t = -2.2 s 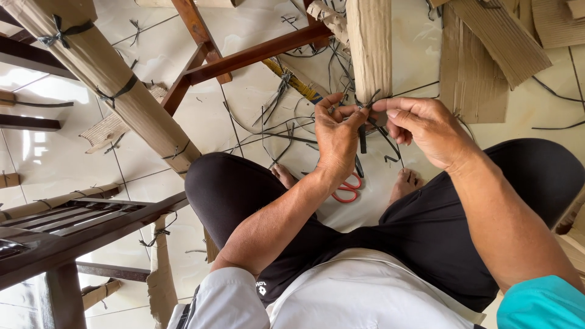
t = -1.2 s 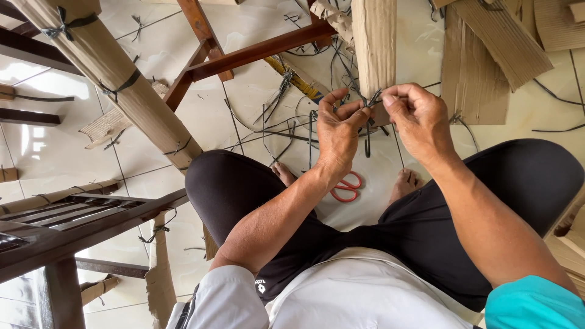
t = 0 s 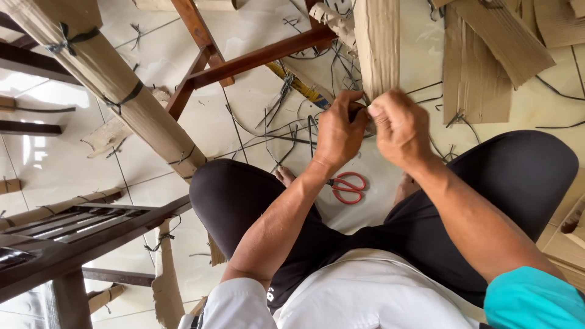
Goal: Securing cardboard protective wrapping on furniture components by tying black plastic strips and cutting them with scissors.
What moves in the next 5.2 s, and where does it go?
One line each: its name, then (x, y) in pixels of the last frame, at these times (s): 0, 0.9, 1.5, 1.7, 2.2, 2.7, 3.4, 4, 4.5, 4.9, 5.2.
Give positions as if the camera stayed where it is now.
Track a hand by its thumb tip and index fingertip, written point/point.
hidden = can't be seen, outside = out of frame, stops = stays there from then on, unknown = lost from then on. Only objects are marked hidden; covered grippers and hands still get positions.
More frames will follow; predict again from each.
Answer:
black plastic strip: (367, 105) (383, 105) (383, 110) (376, 110) (371, 111) stops
left hand: (363, 111)/(362, 95) (363, 114)/(368, 114) (373, 125)/(378, 124) (360, 119)/(369, 121) (358, 110)/(366, 120) (357, 115)/(368, 114) (364, 119)/(366, 114) (369, 115)/(368, 115) (367, 109)/(365, 115) stops
right hand: (373, 104)/(375, 112) (408, 92)/(402, 107) (399, 91)/(398, 106) (393, 95)/(389, 112) (394, 93)/(393, 113) (388, 111)/(390, 118) (379, 111)/(370, 111) (380, 112)/(371, 115) (381, 112)/(371, 114) (380, 115)/(379, 120) (377, 120)/(380, 118)

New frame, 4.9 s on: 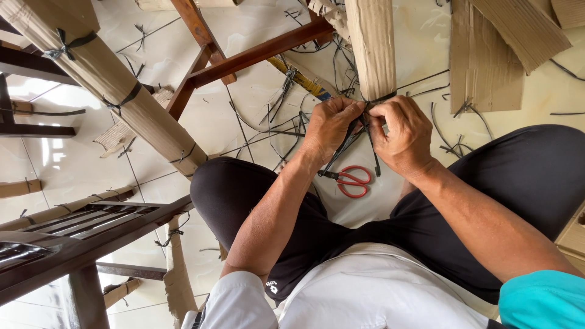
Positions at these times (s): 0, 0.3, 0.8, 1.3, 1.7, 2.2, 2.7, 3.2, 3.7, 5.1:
left hand: (360, 103)/(362, 111) (360, 105)/(363, 108) (359, 105)/(362, 106) (358, 107)/(360, 108) (357, 107)/(360, 107) (357, 108)/(359, 108) (353, 109)/(356, 110) (356, 107)/(357, 108) (357, 105)/(344, 93) (363, 110)/(345, 97)
right hand: (375, 109)/(374, 114) (373, 114)/(375, 112) (373, 114)/(372, 113) (372, 115)/(370, 117) (389, 122)/(391, 111) (373, 124)/(381, 111) (362, 135)/(376, 117) (368, 132)/(378, 115) (376, 128)/(386, 112) (379, 110)/(375, 107)

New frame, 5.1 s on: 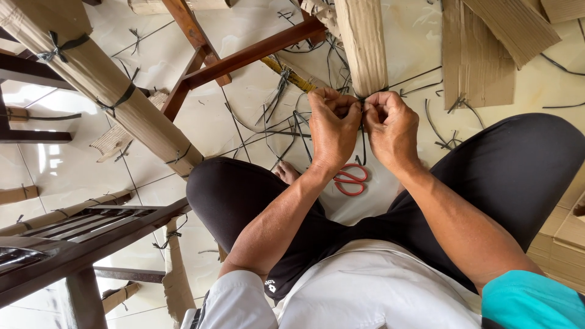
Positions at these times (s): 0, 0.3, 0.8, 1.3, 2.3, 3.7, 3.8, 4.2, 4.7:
right hand: (372, 106)/(368, 103) (370, 106)/(368, 105) (370, 102)/(367, 103) (372, 101)/(369, 105) (377, 101)/(375, 102) (371, 98)/(374, 97) (373, 97)/(375, 99) (380, 96)/(378, 101) (378, 90)/(376, 94)

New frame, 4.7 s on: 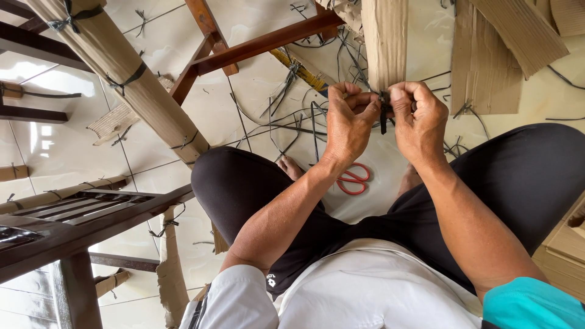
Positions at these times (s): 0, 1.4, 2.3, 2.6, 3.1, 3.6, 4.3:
black plastic strip: (384, 100) (377, 102) (377, 102) (372, 98) (373, 102) stops
left hand: (378, 104)/(362, 90) (369, 103)/(367, 99) (373, 107)/(369, 111) (366, 100)/(371, 101) (368, 104)/(371, 106) (360, 95)/(365, 102) (376, 108)/(371, 96)
right hand: (396, 87)/(393, 91) (408, 90)/(405, 85) (399, 104)/(387, 101) (394, 110)/(379, 108) (366, 128)/(364, 128) (376, 134)/(371, 135) (386, 107)/(386, 105)

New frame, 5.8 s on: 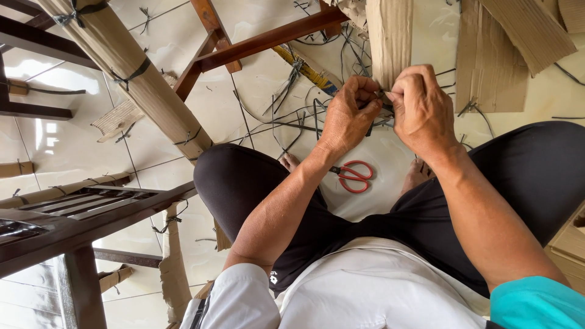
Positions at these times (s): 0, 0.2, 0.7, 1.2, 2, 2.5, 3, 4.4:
left hand: (381, 104)/(379, 90) (382, 104)/(380, 92) (378, 106)/(378, 97) (376, 106)/(376, 99) (376, 103)/(375, 96) (372, 97)/(373, 98) stops
right hand: (388, 88)/(399, 96) (394, 89)/(400, 89) (399, 98)/(403, 96) (398, 104)/(403, 109) (394, 101)/(389, 107) (404, 91)/(398, 95) (402, 88)/(396, 91) (382, 106)/(382, 94)

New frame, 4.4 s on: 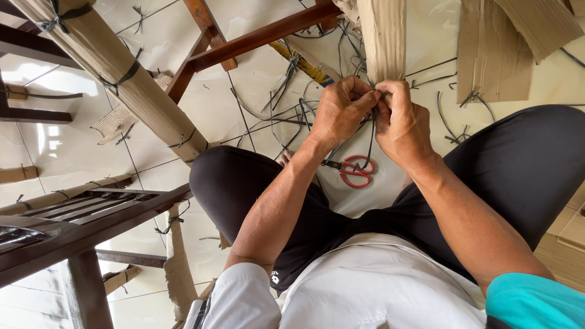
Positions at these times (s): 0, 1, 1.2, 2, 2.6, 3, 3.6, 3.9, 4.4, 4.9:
left hand: (377, 92)/(373, 96) (371, 92)/(373, 94) (373, 91)/(374, 92) (366, 92)/(368, 92) (368, 97)/(357, 74) (372, 99)/(364, 77) (371, 98)/(360, 78) (372, 99)/(363, 79) (367, 97)/(355, 78) (365, 102)/(361, 78)
right hand: (381, 102)/(379, 89) (382, 100)/(382, 100) (386, 105)/(380, 101) (385, 118)/(378, 110) (392, 99)/(384, 91) (382, 94)/(379, 91) (382, 94)/(380, 93) (382, 94)/(382, 93) (384, 93)/(388, 93) (395, 84)/(397, 86)

